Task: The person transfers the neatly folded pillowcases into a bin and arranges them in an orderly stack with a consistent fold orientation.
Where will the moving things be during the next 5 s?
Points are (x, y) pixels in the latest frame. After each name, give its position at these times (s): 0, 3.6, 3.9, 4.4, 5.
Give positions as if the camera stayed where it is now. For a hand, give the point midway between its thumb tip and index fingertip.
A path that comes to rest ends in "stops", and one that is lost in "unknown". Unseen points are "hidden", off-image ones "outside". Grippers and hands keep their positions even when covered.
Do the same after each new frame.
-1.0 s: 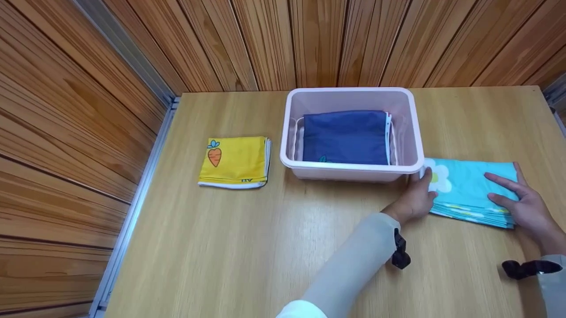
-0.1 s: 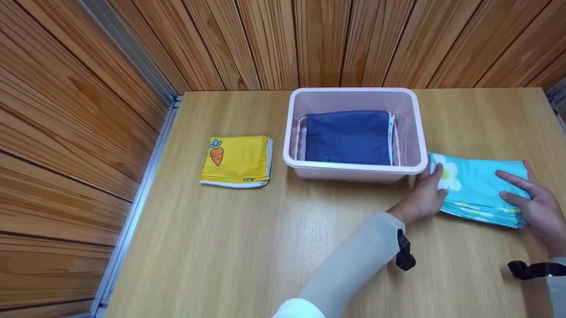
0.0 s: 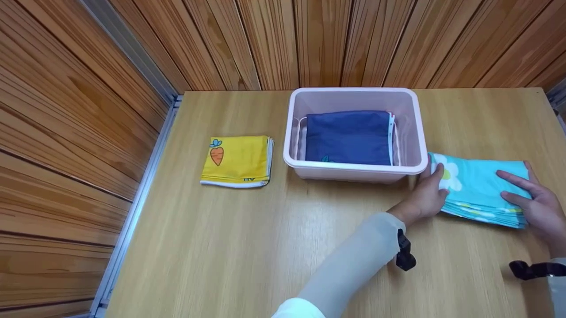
turquoise pillowcase with daisy print: (479, 190) (522, 149) (519, 146) (510, 142) (496, 137)
left hand: (449, 175) (493, 134) (487, 131) (476, 125) (459, 121)

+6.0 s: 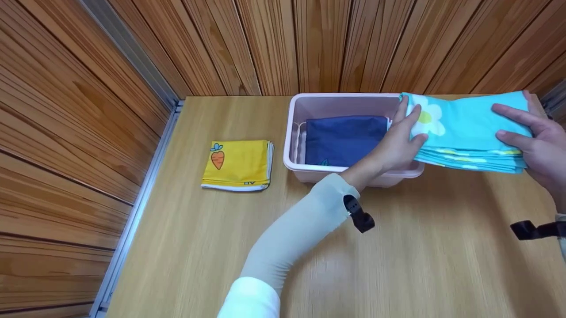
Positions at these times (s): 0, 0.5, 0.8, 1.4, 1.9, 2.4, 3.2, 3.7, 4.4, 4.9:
turquoise pillowcase with daisy print: (465, 133) (453, 130) (443, 127) (424, 124) (406, 121) (394, 121) (373, 124) (361, 126) (358, 130) (354, 144)
left hand: (427, 119) (415, 119) (407, 117) (389, 113) (373, 113) (362, 113) (342, 116) (331, 117) (330, 121) (338, 133)
right hand: (500, 118) (486, 116) (476, 113) (454, 108) (437, 108) (425, 108) (403, 111) (391, 113) (387, 116) (381, 124)

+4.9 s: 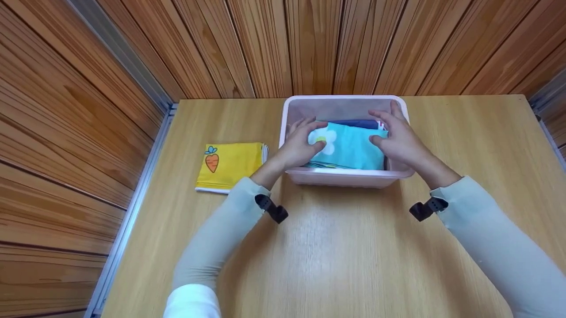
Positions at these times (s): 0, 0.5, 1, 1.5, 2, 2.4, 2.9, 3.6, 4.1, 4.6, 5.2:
left hand: (331, 135) (334, 133) (336, 129) (338, 130) (327, 133) (305, 136) (272, 141) (235, 153) (217, 153) unknown
right hand: (374, 126) (374, 127) (369, 127) (359, 133) (350, 136) (335, 138) (316, 143) (282, 150) (257, 160) (240, 172) (249, 174)

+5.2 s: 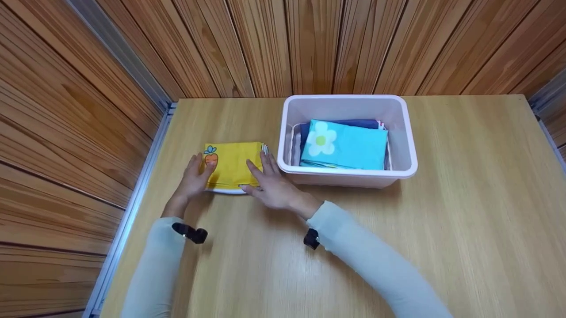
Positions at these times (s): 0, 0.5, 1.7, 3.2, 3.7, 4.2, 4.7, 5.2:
yellow pillowcase with carrot print: (233, 167) (233, 167) (234, 173) (232, 182) (230, 182) (233, 183) stops
left hand: (211, 157) (212, 161) (208, 168) (210, 171) (208, 171) (207, 169) (221, 176) (225, 178)
right hand: (248, 174) (252, 178) (259, 180) (267, 176) (263, 177) (267, 170) (254, 180) (260, 181)

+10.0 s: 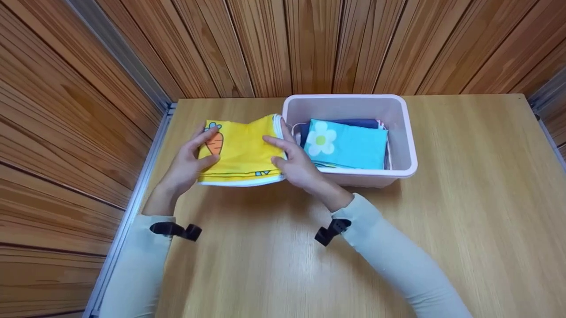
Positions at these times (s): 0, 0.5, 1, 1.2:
yellow pillowcase with carrot print: (243, 152) (262, 144) (283, 138) (294, 135)
left hand: (223, 142) (240, 133) (260, 127) unknown
right hand: (271, 147) (291, 140) (313, 135) (322, 132)

